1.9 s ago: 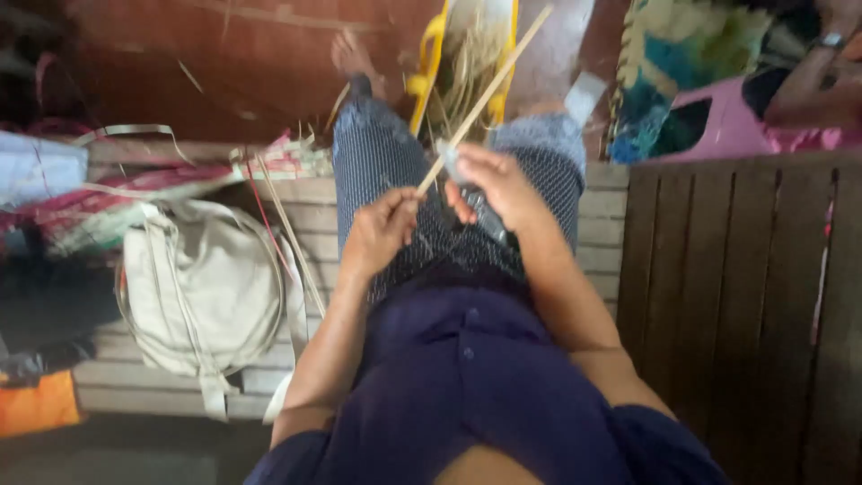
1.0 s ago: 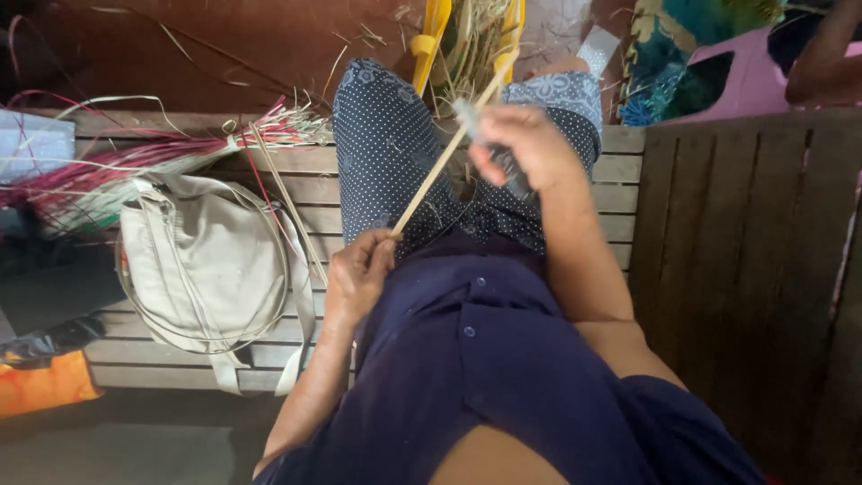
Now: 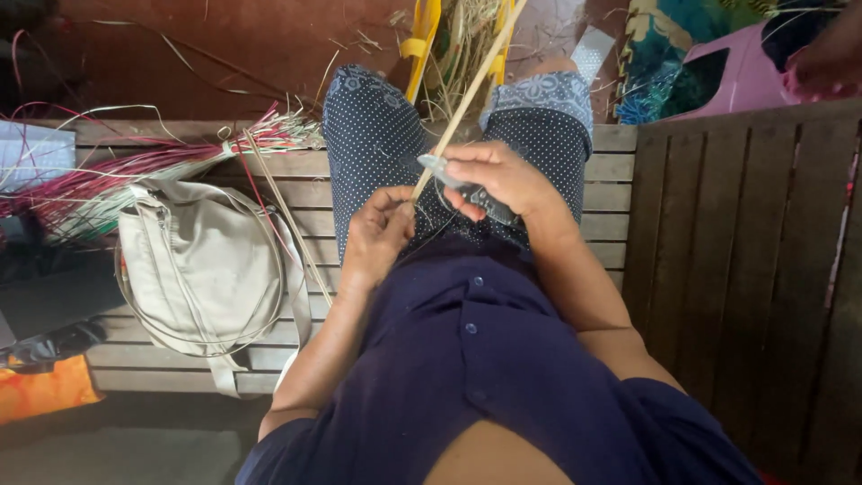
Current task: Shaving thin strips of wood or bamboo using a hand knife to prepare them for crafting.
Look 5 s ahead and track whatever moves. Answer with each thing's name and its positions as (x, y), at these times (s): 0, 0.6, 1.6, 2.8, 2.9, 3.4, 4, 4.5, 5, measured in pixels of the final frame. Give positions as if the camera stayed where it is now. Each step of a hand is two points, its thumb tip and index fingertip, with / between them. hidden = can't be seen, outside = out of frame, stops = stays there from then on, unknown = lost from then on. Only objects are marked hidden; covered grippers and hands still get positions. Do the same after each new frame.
folding knife with black handle: (467, 190) (497, 156) (446, 197) (428, 213) (430, 205) (458, 173) (527, 118) (448, 201) (471, 174)
thin bamboo strip: (466, 100) (429, 179) (462, 99) (422, 93) (431, 94) (439, 131) (384, 148) (446, 87) (445, 150)
left hand: (407, 207)/(416, 193) (373, 260)/(380, 248) (398, 203)/(400, 193) (386, 201)/(395, 196) (389, 201)/(399, 202) (384, 234)/(392, 226) (350, 249)/(357, 246) (402, 197)/(409, 178) (387, 245)/(395, 226)
right hand: (448, 171)/(425, 159) (482, 131)/(479, 138) (426, 175)/(405, 163) (404, 197)/(377, 187) (407, 186)/(384, 181) (446, 153)/(427, 149) (517, 64)/(514, 73) (422, 178)/(398, 164) (456, 159)/(432, 156)

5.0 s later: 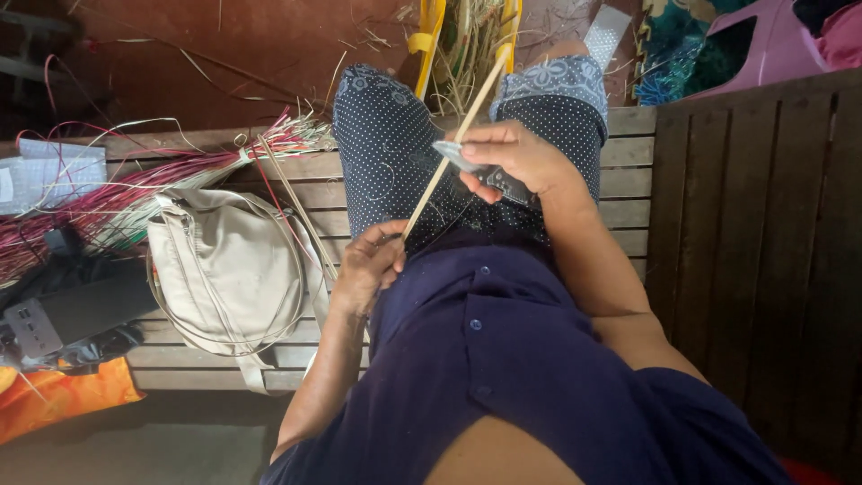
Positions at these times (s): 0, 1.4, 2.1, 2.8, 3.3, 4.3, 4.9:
folding knife with black handle: (480, 168) (469, 181) (481, 173) (498, 149) (464, 202) (454, 212) (455, 192)
thin bamboo strip: (454, 145) (449, 138) (449, 136) (437, 172) (386, 227) (385, 232) (374, 231)
left hand: (400, 243)/(407, 224) (399, 226)/(403, 208) (399, 237)/(406, 227) (386, 262)/(390, 248) (414, 184)/(425, 179) (444, 202)/(435, 212) (436, 180)/(419, 180)
right hand: (464, 154)/(440, 153) (449, 158)/(435, 162) (458, 143)/(451, 155) (484, 120)/(464, 129) (442, 181)/(410, 157) (440, 191)/(408, 170) (443, 171)/(419, 132)

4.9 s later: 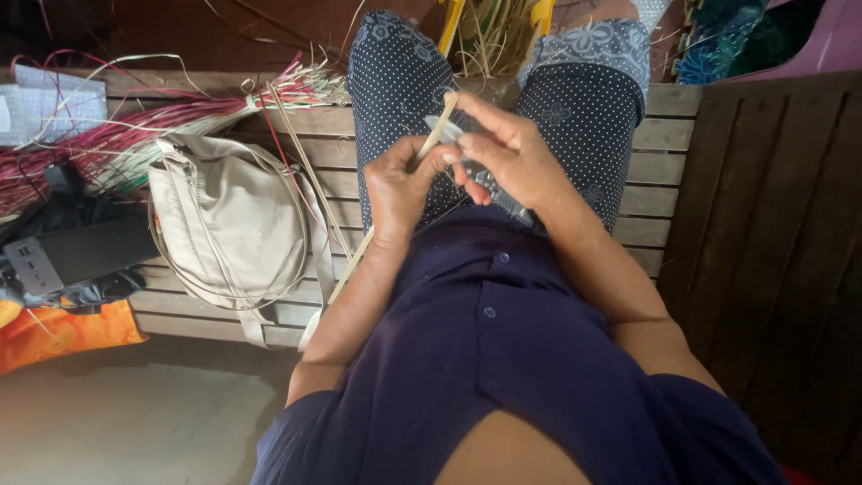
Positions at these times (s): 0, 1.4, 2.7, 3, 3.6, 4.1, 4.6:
folding knife with black handle: (477, 167) (527, 107) (501, 171) (496, 168) (500, 170) (504, 155) (540, 135)
thin bamboo strip: (387, 202) (420, 152) (413, 194) (421, 186) (422, 188) (420, 183) (406, 207)
left hand: (457, 152)/(439, 150) (453, 81)/(458, 76) (485, 148)/(476, 159) (489, 147)/(487, 163) (491, 150)/(487, 150) (464, 146)/(477, 124) (424, 151)/(438, 130)
right hand: (466, 143)/(444, 97) (519, 62)/(524, 36) (495, 147)/(459, 112) (492, 146)/(462, 109) (494, 147)/(462, 108) (493, 123)/(470, 92) (527, 101)/(509, 70)

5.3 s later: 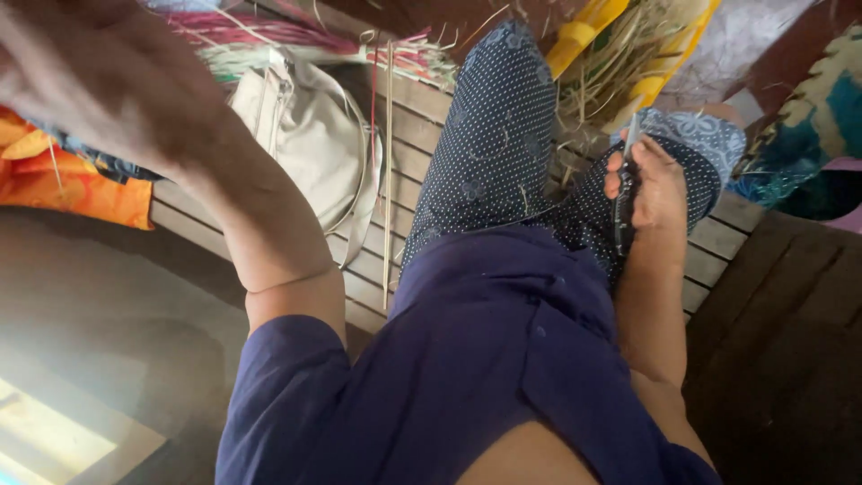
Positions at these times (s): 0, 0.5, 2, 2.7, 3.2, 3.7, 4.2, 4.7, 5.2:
folding knife with black handle: (626, 186) (572, 181) (612, 169) (646, 120) (643, 116) (579, 164) (621, 145) (697, 135) (582, 182)
thin bamboo strip: (569, 129) (613, 90) (602, 127) (557, 131) (519, 110) (593, 104) (580, 125) (542, 99) (598, 109)
right hand: (632, 144)/(621, 136) (572, 153)/(569, 109) (601, 147)/(588, 151) (638, 89)/(631, 87) (641, 75)/(627, 75) (573, 134)/(555, 133) (615, 112)/(600, 116) (694, 83)/(678, 99) (573, 156)/(552, 143)

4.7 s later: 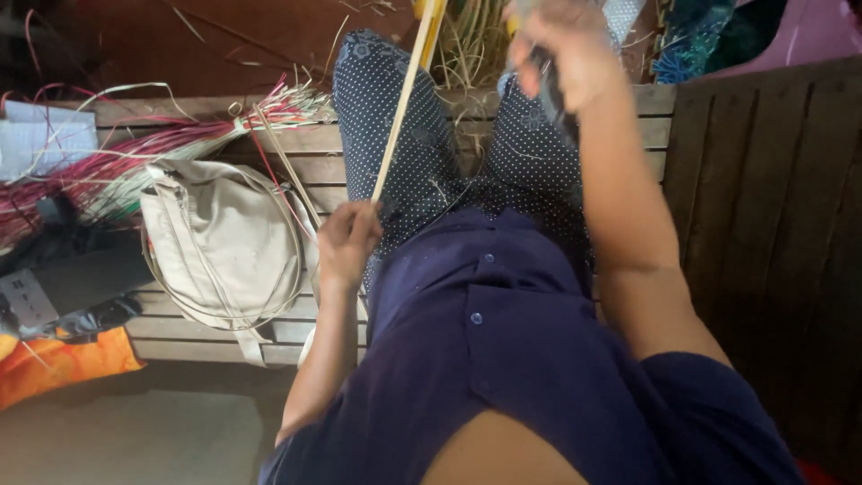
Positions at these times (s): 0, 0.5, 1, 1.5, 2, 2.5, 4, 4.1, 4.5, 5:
folding knife with black handle: (544, 70) (473, 158) (517, 101) (477, 155) (461, 159) (478, 136) (552, 151) (552, 152) (549, 153) (535, 148)
thin bamboo strip: (403, 101) (454, 84) (457, 115) (419, 88) (457, 84) (458, 88) (161, 135) (181, 159) (204, 177) (319, 189)
left hand: (372, 209)/(379, 224) (414, 185)/(420, 162) (396, 221)/(404, 206) (389, 190)/(396, 176) (408, 188)/(411, 174) (402, 198)/(403, 183) (178, 137)/(178, 134) (227, 160)/(232, 139) (247, 182)/(234, 176) (301, 255)/(302, 240)
right hand: (513, 26)/(510, 46) (450, 141)/(429, 137) (492, 75)/(488, 94) (448, 133)/(434, 125) (440, 141)/(425, 149) (453, 119)/(447, 132) (536, 115)/(521, 119) (536, 114)/(519, 108) (539, 120)/(524, 111) (529, 118)/(513, 107)

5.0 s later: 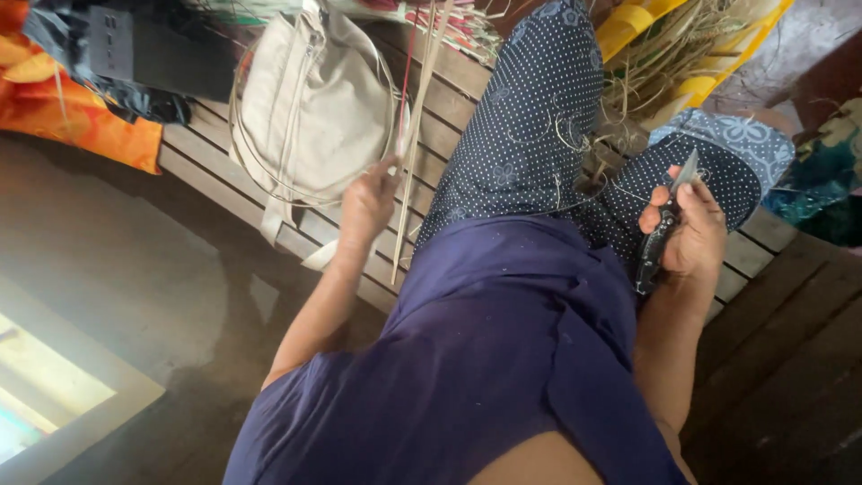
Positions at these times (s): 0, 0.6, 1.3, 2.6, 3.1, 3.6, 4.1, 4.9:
folding knife with black handle: (667, 218) (668, 218) (635, 203) (710, 185) (720, 133) outside outside (711, 41)
left hand: (388, 175)/(396, 162) (434, 169)/(436, 158) (569, 191)/(579, 169) (573, 82)/(586, 72) outside outside outside outside
right hand: (683, 189)/(673, 170) (685, 186)/(673, 170) (646, 172)/(631, 152) (729, 152)/(703, 134) (747, 105)/(695, 102) outside outside (724, 5)/(709, 2)

